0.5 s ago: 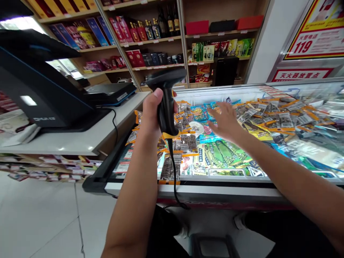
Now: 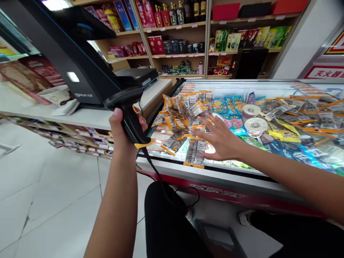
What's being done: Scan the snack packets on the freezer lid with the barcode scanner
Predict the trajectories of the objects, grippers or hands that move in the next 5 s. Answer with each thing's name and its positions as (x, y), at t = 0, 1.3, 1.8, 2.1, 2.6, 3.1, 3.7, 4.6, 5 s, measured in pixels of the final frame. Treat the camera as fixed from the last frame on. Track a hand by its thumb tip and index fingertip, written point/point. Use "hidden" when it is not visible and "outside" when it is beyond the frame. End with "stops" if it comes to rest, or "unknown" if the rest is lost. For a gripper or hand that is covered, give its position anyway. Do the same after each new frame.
black and yellow barcode scanner: (130, 115) hidden (168, 104) (177, 104) (193, 104) (186, 98) (183, 97) (185, 99) (203, 80)
pile of orange-edged snack packets: (183, 123) (162, 122) (192, 121) (197, 122) (208, 128) (213, 124) (210, 125) (212, 125) (249, 93)
right hand: (200, 157)/(190, 131) (173, 141)/(169, 110) (191, 104)/(197, 92) (192, 105)/(196, 96) (210, 108)/(213, 97) (240, 78)/(228, 83) (202, 85)/(203, 88) (213, 74)/(211, 81) (232, 120)/(234, 113)

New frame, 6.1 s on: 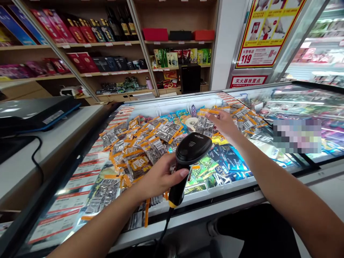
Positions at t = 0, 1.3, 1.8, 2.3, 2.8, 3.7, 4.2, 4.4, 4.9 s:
black and yellow barcode scanner: (185, 163) (172, 155) (178, 157) (167, 148) (165, 149) (172, 152) (170, 150) stops
orange-edged snack packet: hidden (192, 147) (201, 131) (220, 117) hidden hidden hidden hidden hidden
orange-edged snack packet: hidden hidden hidden hidden (183, 142) (198, 123) (218, 117) hidden hidden
left hand: (190, 172)/(189, 173) (178, 152)/(179, 153) (182, 152)/(183, 160) (164, 138)/(176, 145) (161, 137)/(174, 144) (171, 142)/(180, 154) (168, 141)/(178, 150) (166, 140)/(177, 149) (167, 140)/(177, 146)
right hand: (207, 113)/(207, 113) (192, 157)/(186, 137) (199, 141)/(194, 123) (215, 118)/(224, 100) (177, 152)/(181, 133) (195, 130)/(196, 121) (226, 110)/(227, 104) (188, 138)/(184, 135) (174, 171)/(175, 158)

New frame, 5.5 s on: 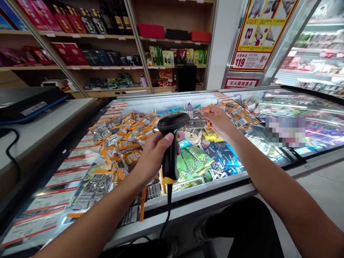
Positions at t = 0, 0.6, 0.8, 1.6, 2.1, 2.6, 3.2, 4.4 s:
black and yellow barcode scanner: (171, 143) (180, 147) (181, 147) (175, 143) (157, 135) (151, 134) (156, 135) (166, 139)
orange-edged snack packet: (197, 119) (189, 115) (189, 116) (202, 110) (205, 114) hidden hidden hidden
orange-edged snack packet: hidden hidden hidden hidden hidden (154, 187) hidden (220, 110)
left hand: (172, 132)/(177, 142) (181, 138)/(187, 150) (185, 144)/(186, 151) (179, 137)/(181, 143) (151, 123)/(164, 132) (146, 120)/(159, 130) (155, 124)/(164, 134) (171, 131)/(172, 136)
right hand: (200, 111)/(200, 114) (200, 112)/(199, 112) (200, 113)/(196, 112) (212, 105)/(209, 104) (203, 116)/(201, 110) (155, 196)/(156, 170) unknown

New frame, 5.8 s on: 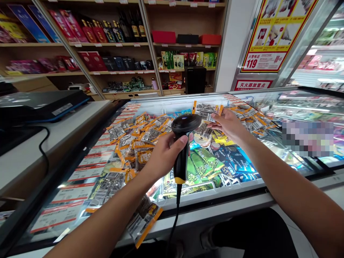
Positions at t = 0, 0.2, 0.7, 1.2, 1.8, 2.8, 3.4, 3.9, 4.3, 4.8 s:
black and yellow barcode scanner: (183, 143) (180, 141) (171, 137) (164, 131) (177, 139) (171, 132) (169, 132) (166, 130) (168, 129) (183, 141)
orange-edged snack packet: (207, 113) (211, 111) (215, 120) hidden hidden hidden hidden hidden hidden hidden
orange-edged snack packet: hidden hidden hidden (180, 145) (196, 116) (216, 115) hidden hidden hidden hidden
orange-edged snack packet: hidden hidden hidden hidden hidden hidden hidden (179, 131) (182, 132) (202, 121)
left hand: (189, 135)/(189, 141) (185, 131)/(184, 139) (171, 123)/(175, 135) (161, 117)/(170, 126) (180, 129)/(181, 138) (165, 119)/(178, 129) (162, 118)/(174, 128) (161, 115)/(172, 126) (161, 115)/(174, 125) (184, 129)/(187, 141)
right hand: (210, 114)/(213, 114) (217, 111)/(221, 108) (190, 141)/(188, 140) (176, 159)/(178, 148) (197, 126)/(198, 123) (222, 115)/(224, 106) (198, 131)/(197, 125) (198, 126)/(198, 122) (185, 131)/(191, 134) (209, 120)/(211, 119)

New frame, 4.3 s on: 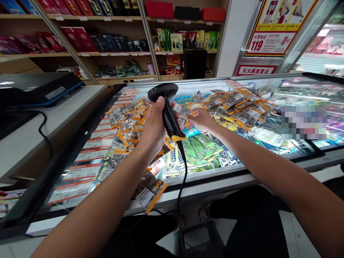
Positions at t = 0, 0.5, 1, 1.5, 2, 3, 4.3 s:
black and yellow barcode scanner: (168, 110) (184, 123) (190, 127) (187, 124) (167, 111) (180, 124) (195, 137)
orange-edged snack packet: (183, 113) (203, 101) (203, 100) (205, 106) hidden hidden hidden
left hand: (162, 94)/(175, 106) (185, 109)/(188, 122) (196, 119)/(194, 131) (192, 115)/(193, 124) (165, 98)/(173, 109) (187, 115)/(183, 124) (173, 152)/(176, 146)
right hand: (184, 116)/(190, 118) (209, 104)/(211, 103) (206, 105)/(206, 104) (209, 104)/(207, 100) (205, 111)/(203, 103) (197, 123)/(194, 118) (265, 126)/(253, 117)

